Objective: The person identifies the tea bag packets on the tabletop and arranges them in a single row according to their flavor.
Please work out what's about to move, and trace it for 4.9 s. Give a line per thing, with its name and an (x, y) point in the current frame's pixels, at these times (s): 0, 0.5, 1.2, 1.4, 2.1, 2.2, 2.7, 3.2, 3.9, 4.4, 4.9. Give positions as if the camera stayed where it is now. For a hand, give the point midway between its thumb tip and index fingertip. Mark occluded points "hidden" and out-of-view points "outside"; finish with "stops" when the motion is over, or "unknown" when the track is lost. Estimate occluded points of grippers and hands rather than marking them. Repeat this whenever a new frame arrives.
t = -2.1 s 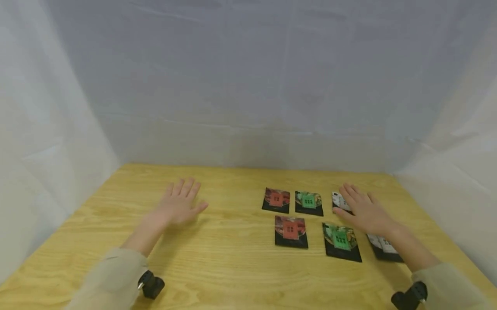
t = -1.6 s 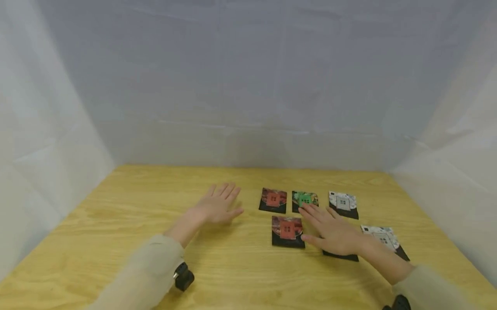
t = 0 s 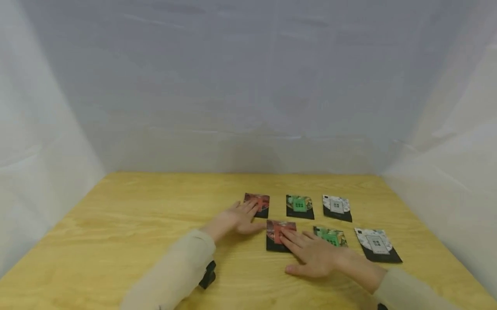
red tea bag packet: (256, 205) (223, 209) (166, 222) (154, 225) (133, 231) (130, 232) stops
red tea bag packet: (281, 236) (281, 236) (281, 236) (281, 236) (281, 236) (281, 236) (281, 236) (282, 236) (273, 235) (237, 236) (205, 237)
left hand: (256, 212) (223, 216) (168, 229) (156, 231) unknown

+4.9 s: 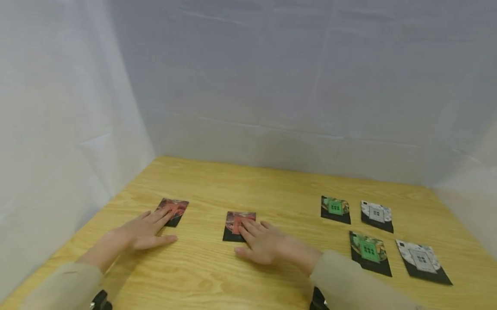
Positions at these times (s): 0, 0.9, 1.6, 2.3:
red tea bag packet: (240, 226) hidden (206, 219) (206, 219)

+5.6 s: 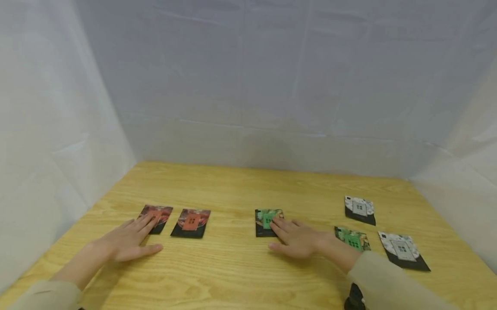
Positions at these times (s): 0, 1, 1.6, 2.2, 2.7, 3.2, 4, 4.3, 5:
green tea bag packet: (269, 223) (236, 228) (233, 227) stops
right hand: (262, 231) (227, 237) unknown

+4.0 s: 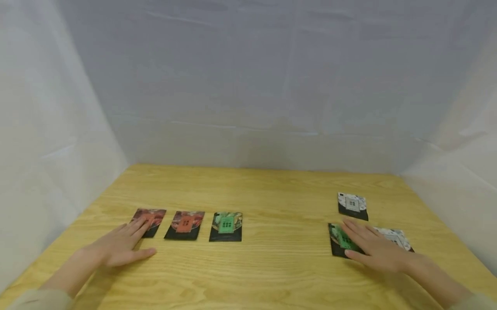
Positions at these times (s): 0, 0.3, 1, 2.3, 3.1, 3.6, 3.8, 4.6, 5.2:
green tea bag packet: (346, 241) (346, 241) (341, 241) hidden (269, 228) stops
white tea bag packet: (353, 206) (353, 206) (353, 206) (353, 206) (353, 206) (353, 206) (353, 206) (352, 206) (344, 212)
right hand: (331, 233) (339, 242) (336, 252) unknown

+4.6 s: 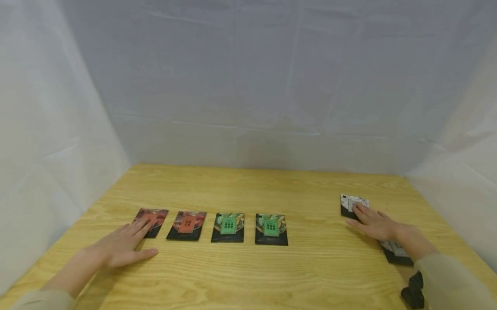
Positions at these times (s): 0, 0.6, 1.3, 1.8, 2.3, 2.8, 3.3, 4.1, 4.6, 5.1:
white tea bag packet: (356, 208) (347, 214) (330, 225) (318, 231) stops
white tea bag packet: (398, 247) (398, 247) (398, 247) (398, 247) (398, 247) (398, 247) (398, 247) (399, 247) (396, 245) (376, 240)
right hand: (341, 212) (334, 219) (319, 231) (307, 238) unknown

